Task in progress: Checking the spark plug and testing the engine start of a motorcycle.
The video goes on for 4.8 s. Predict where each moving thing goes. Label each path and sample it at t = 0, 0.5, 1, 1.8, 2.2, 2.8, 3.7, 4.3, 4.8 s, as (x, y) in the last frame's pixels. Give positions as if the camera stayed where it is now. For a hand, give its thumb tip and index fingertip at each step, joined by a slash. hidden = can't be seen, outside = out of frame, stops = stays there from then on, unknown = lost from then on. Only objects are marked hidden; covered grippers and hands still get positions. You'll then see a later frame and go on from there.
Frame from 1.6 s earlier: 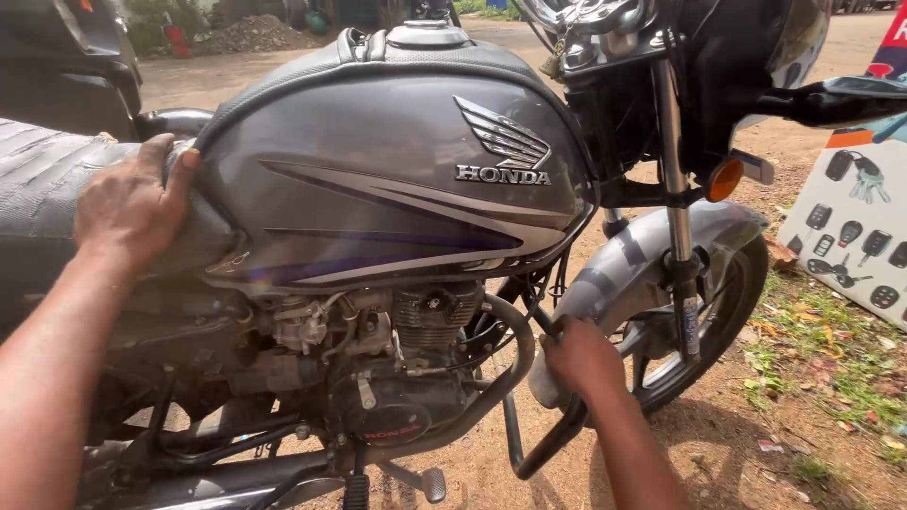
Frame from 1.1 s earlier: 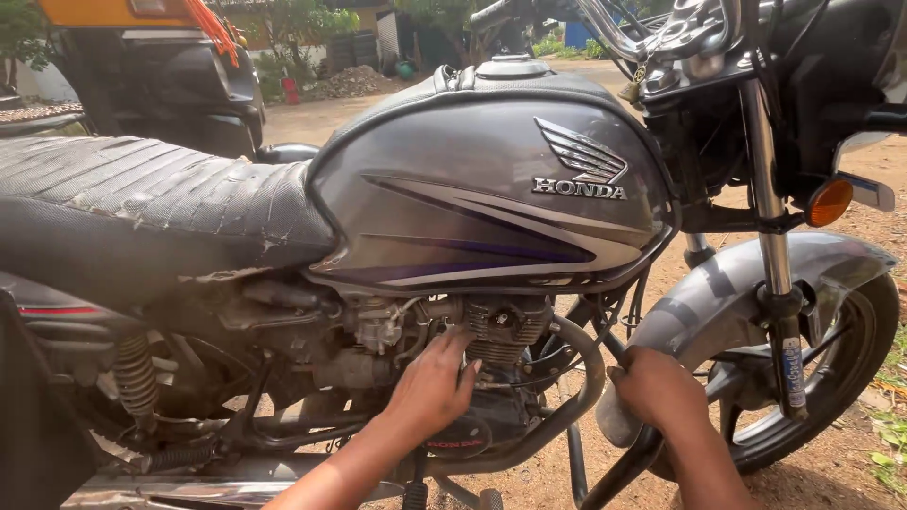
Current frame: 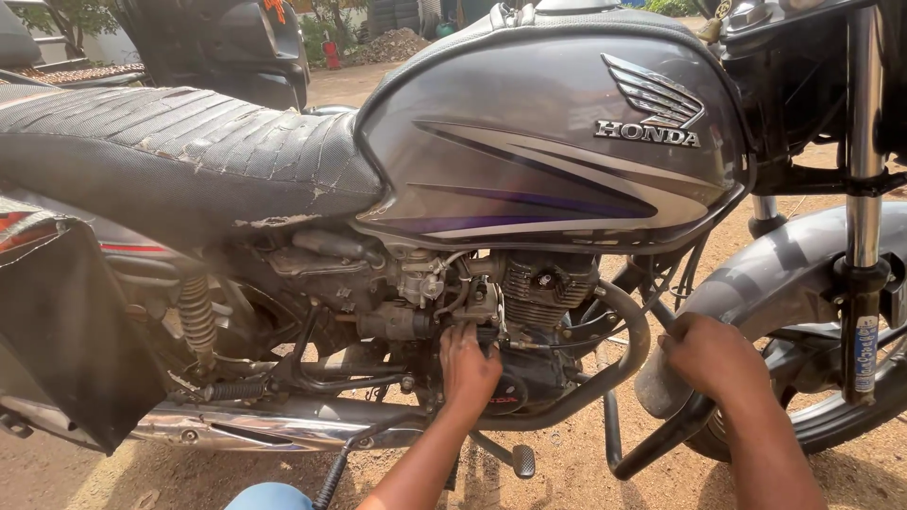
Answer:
left hand: (492, 347)/(467, 317) (493, 317)/(465, 296) (475, 294)/(481, 292) (508, 264)/(486, 244) (546, 257)/(536, 239) (568, 251)/(564, 231) (509, 276)/(483, 247) (519, 332)/(502, 282) (516, 353)/(495, 325)

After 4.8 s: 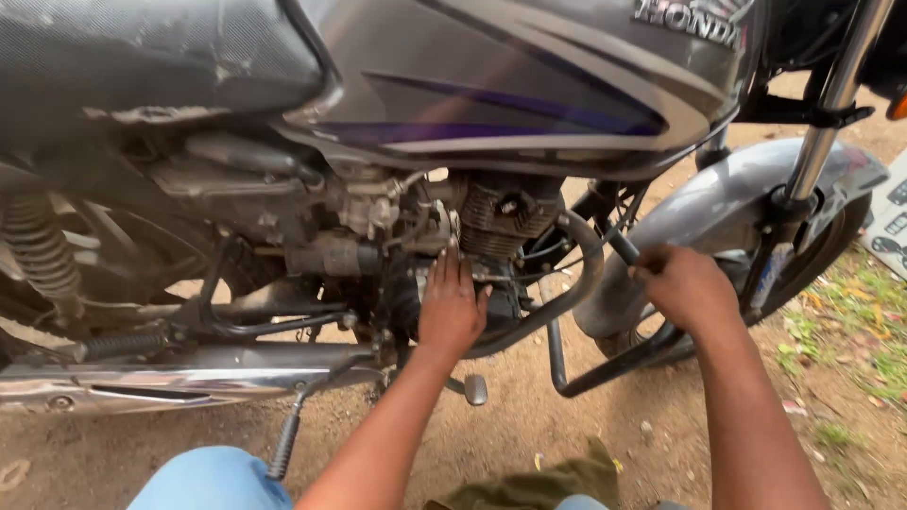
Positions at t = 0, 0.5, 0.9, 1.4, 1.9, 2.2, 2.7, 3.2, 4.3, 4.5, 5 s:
left hand: (486, 290)/(462, 261) (470, 299)/(473, 269) (472, 299)/(476, 268) (472, 299)/(476, 268) (486, 296)/(478, 270) (486, 296)/(477, 271) (485, 297)/(476, 272) (485, 288)/(475, 265) (497, 255)/(481, 234) (555, 191)/(538, 175) (537, 204)/(530, 212)
right hand: (636, 278)/(642, 269) (640, 279)/(647, 270) (641, 286)/(649, 276) (640, 289)/(646, 282) (635, 292)/(646, 286) (637, 292)/(646, 286) (633, 291)/(645, 287) (657, 290)/(670, 264) (629, 315)/(656, 276) (629, 318)/(656, 285) (642, 329)/(681, 298)

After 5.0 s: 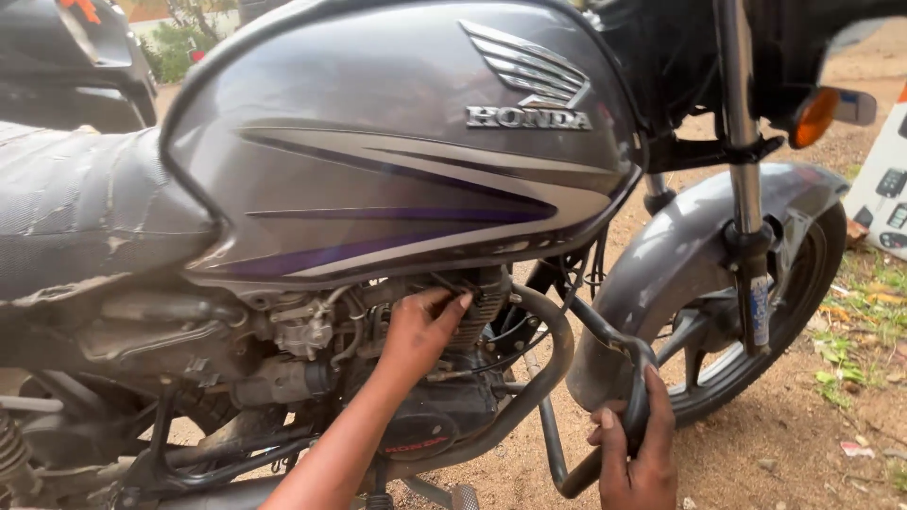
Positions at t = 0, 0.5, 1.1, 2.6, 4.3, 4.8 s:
black spark plug cap: (451, 283) (462, 302) (463, 301) (463, 303) hidden hidden
ignition key with ring: hidden hidden hidden hidden outside (543, 24)
left hand: (467, 293)/(466, 300) (446, 323)/(445, 309) outside outside/(393, 495) unknown
right hand: (611, 413)/(646, 368) (463, 322)/(481, 310) (453, 316)/(477, 318) (474, 324)/(497, 326) unknown

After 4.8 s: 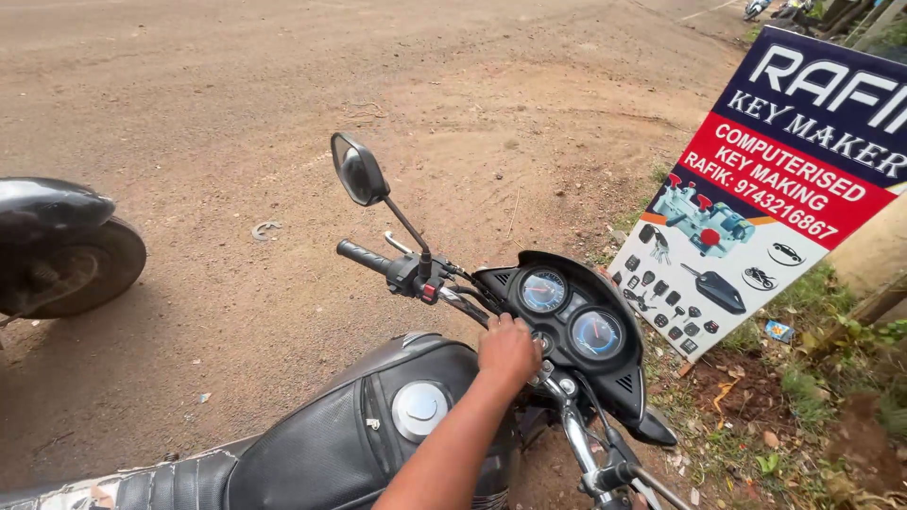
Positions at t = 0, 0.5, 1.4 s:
ignition key with ring: (530, 354) (538, 349) (555, 339)
left hand: (535, 343)/(515, 330) (541, 335)/(536, 331) (199, 450)/(176, 433)

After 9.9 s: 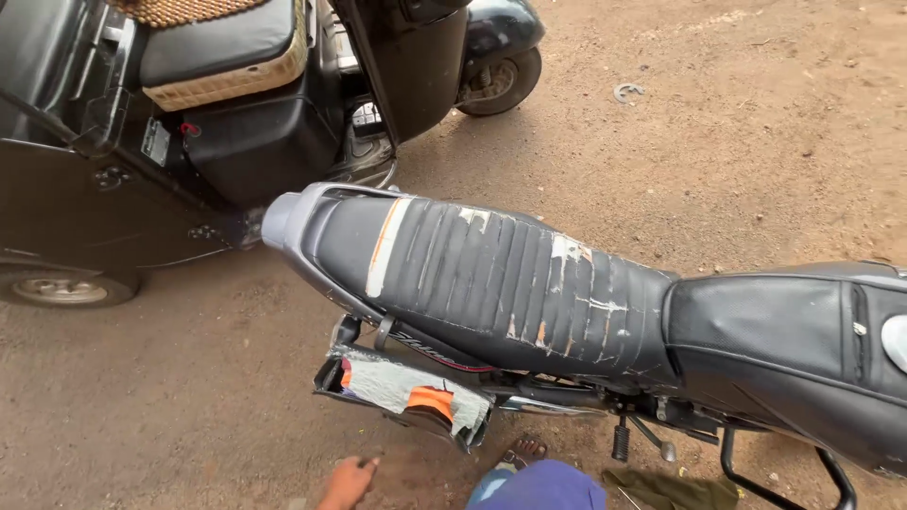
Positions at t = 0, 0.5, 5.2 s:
left hand: (381, 456)/(375, 466) (418, 422)/(410, 423) unknown

